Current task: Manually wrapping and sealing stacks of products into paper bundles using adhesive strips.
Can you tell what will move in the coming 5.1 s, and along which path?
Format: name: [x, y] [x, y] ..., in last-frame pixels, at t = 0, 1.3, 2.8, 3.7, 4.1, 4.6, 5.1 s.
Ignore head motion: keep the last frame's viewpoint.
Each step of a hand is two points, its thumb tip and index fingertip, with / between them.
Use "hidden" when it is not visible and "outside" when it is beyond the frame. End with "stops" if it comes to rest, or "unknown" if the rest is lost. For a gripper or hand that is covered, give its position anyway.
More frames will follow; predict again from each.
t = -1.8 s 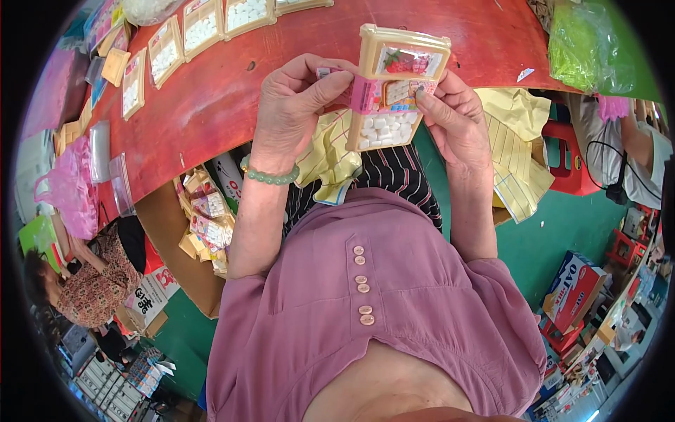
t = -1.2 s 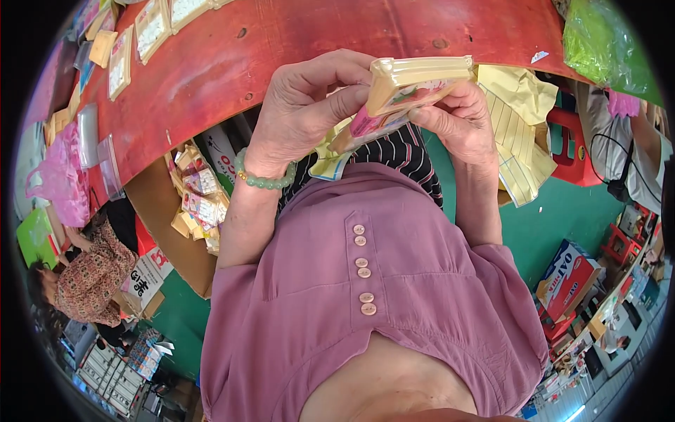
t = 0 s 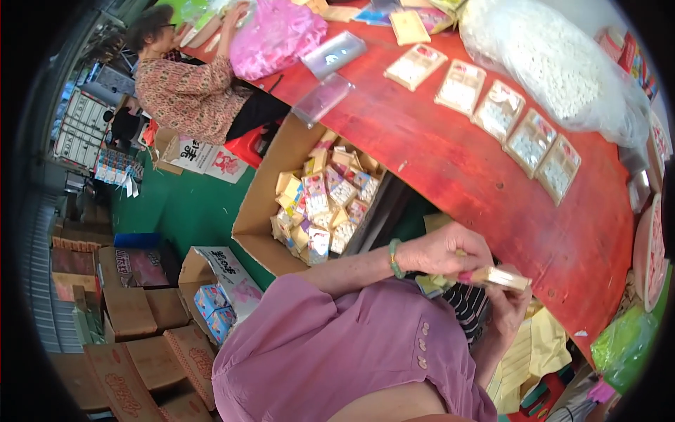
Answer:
beige candy box with pink label: [498, 279] [477, 292] [457, 252] [343, 178] hidden hidden hidden
beige box of white candies: [530, 141] [530, 141] [530, 141] [530, 141] [530, 141] [523, 143] [524, 170]
left hand: [481, 265]/[487, 268] [470, 255]/[486, 246] [446, 281]/[446, 266] [289, 204]/[285, 193] [473, 155]/[473, 127] [538, 129]/[527, 100] [534, 154]/[525, 124]
right hand: [486, 291]/[493, 275] [481, 293]/[489, 281] [457, 269]/[460, 257] [457, 269]/[462, 252] [536, 186]/[551, 164] [528, 146]/[544, 120] [526, 173]/[543, 142]

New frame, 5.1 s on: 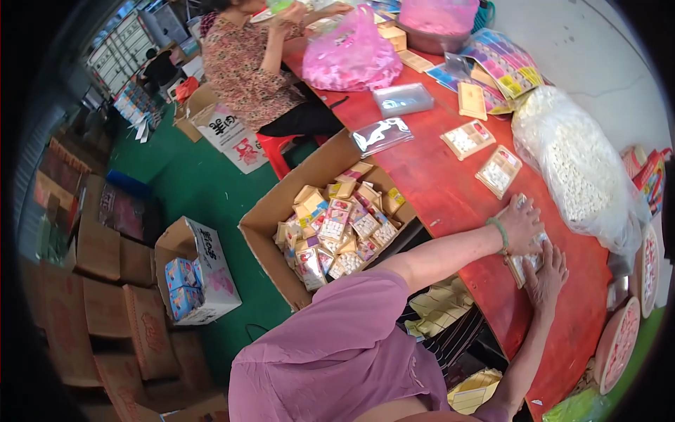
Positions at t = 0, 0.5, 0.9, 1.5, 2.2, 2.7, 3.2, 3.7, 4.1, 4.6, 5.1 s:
beige box of white candies: [467, 138] [467, 138] [467, 138] [467, 138] [467, 138] [467, 138] [467, 138] [463, 134] [458, 138] [450, 147] [451, 159]
beige box of white candies: [499, 171] [499, 171] [499, 171] [499, 171] [499, 171] [499, 171] [499, 171] [499, 170] [492, 174] [482, 184] [477, 208]
beige box of white candies: [518, 214] [515, 230] [516, 240] [511, 232] [507, 224] [508, 226] [508, 231] [511, 228] [511, 228] [511, 228] hidden
beige box of white candies: [525, 261] [522, 274] [523, 278] [525, 283] [526, 276] [523, 278] [525, 281] [526, 284] [526, 284] [526, 285] [519, 304]
beige box of white candies: hidden hidden hidden hidden [543, 302] [541, 307] [538, 312] [540, 313] [541, 314] [543, 315] [535, 333]
left hand: [538, 250]/[538, 223] [536, 268]/[537, 239] [539, 278]/[540, 246] [535, 267]/[536, 234] [534, 250]/[539, 221] [532, 253]/[539, 220] [542, 236]/[545, 200] [512, 181]/[509, 148] [506, 187]/[504, 150] [495, 198]/[496, 160] [502, 201]/[512, 175]
right hand: [526, 263]/[548, 241] [521, 280]/[545, 259] unknown

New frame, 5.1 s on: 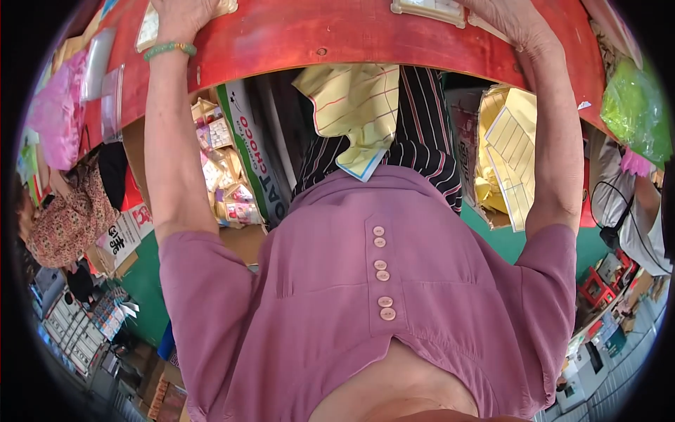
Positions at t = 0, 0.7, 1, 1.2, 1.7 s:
beige box of white candies: [216, 5] [198, 28] stops
crumpled yellow sticker backing sheet: [354, 111] [345, 113] [338, 109] [330, 112] [338, 113]
left hand: outside [300, 81]/[313, 84] [293, 95]/[305, 91] [289, 121]/[303, 115] [294, 90]/[238, 65]
right hand: outside [354, 125]/[361, 82] [344, 129]/[350, 90] [345, 132]/[349, 99] [346, 136]/[348, 113]

